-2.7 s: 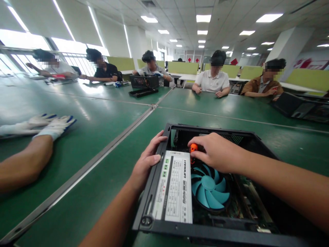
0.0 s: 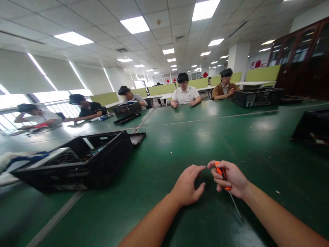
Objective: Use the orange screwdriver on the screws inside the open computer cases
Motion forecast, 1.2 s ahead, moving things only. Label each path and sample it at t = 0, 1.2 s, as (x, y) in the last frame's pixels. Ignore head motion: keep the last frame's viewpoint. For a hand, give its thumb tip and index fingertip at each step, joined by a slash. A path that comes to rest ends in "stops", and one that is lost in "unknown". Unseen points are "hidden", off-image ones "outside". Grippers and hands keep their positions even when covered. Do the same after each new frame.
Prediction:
orange screwdriver: (227, 187) (189, 165)
left hand: (201, 184)/(204, 169) (178, 161)/(178, 159)
right hand: (216, 164)/(209, 166) (205, 168)/(204, 178)

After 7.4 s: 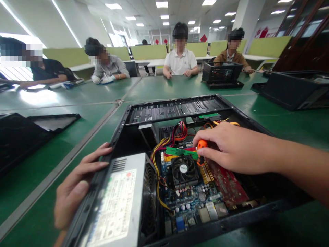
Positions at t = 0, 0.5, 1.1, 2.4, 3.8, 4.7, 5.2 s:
orange screwdriver: (201, 154) (199, 154) (203, 142) (159, 171) hidden (231, 199) (121, 167)
open black computer case with red card: (190, 178) (190, 178) (190, 178) (190, 178) (190, 178) (135, 179) (45, 138)
left hand: (90, 177)/(107, 166) (91, 178)/(107, 167) (90, 184)/(107, 170) (87, 189)/(106, 175) (143, 200)/(147, 175) unknown
right hand: (201, 151)/(200, 153) (197, 153)/(198, 153) (206, 133)/(207, 138) (158, 167)/(154, 162) unknown

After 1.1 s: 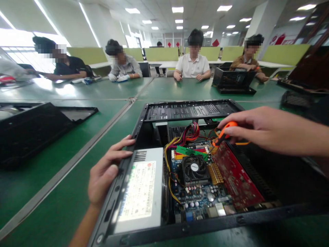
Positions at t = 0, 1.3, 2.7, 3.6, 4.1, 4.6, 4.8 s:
orange screwdriver: (219, 140) (176, 163) hidden (242, 198) (139, 157) (233, 168) (268, 184)
open black computer case with red card: (198, 175) (198, 175) (198, 175) (156, 166) (82, 124) (53, 114) (49, 111)
left hand: (119, 166)/(132, 156) (118, 169)/(132, 160) (169, 182)/(169, 163) unknown
right hand: (224, 131)/(222, 138) (176, 159)/(171, 154) unknown

